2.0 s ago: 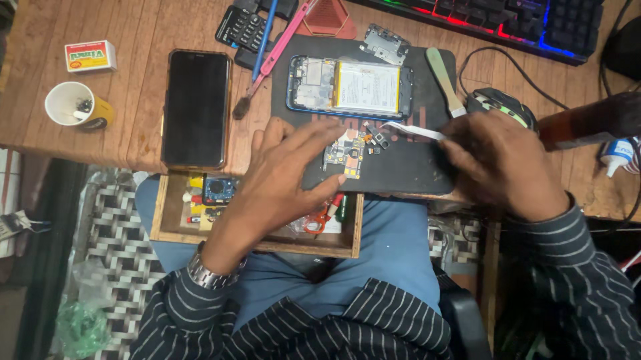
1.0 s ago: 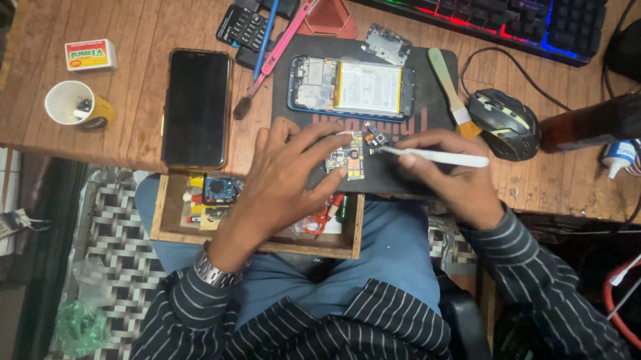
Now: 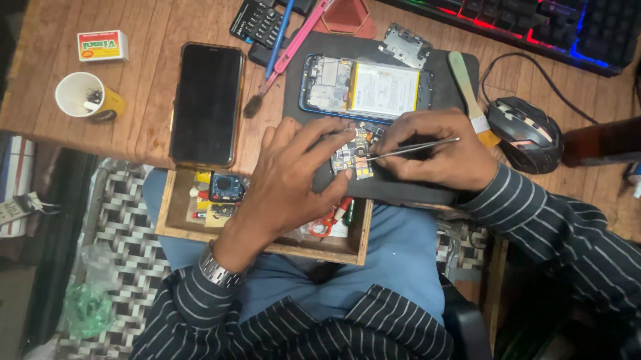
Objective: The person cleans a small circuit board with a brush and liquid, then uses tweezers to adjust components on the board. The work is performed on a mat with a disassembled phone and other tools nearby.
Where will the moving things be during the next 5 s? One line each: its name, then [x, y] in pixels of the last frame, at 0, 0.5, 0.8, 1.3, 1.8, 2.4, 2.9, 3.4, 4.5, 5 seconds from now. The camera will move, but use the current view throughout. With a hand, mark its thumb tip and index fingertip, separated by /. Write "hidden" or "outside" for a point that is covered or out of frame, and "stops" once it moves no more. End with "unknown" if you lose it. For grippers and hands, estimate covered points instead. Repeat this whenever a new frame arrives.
metal tweezers: [414, 149] [423, 139] [423, 135] [421, 137] [425, 136] stops
small phone circuit board: [356, 152] [365, 139] [369, 133] [369, 134] [373, 133] stops
left hand: [344, 175]/[350, 133] [353, 160]/[358, 121] [358, 156]/[362, 115] [358, 157]/[363, 116] [361, 157]/[366, 117] stops
right hand: [388, 164]/[389, 151] [395, 154]/[394, 145] [398, 150]/[397, 141] [396, 152]/[394, 142] [400, 153]/[397, 143] stops

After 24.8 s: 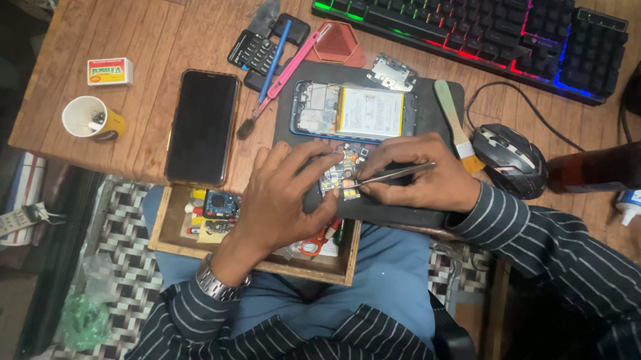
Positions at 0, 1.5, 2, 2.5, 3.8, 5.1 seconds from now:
metal tweezers: [396, 174] [409, 155] [401, 215] [419, 198] hidden hidden
small phone circuit board: [343, 172] [331, 180] [323, 180] [317, 182] [315, 182] [308, 188]
tiny camera module: hidden [351, 162] [358, 187] [356, 192] hidden hidden
left hand: [332, 194]/[337, 153] [325, 215]/[327, 161] [326, 211]/[313, 163] [317, 212]/[317, 161] [314, 213]/[312, 166] [308, 217]/[306, 169]
right hand: [370, 190]/[366, 178] [381, 168]/[379, 156] [390, 219]/[379, 202] [413, 205]/[411, 188] [372, 172]/[372, 159] [356, 178]/[346, 160]

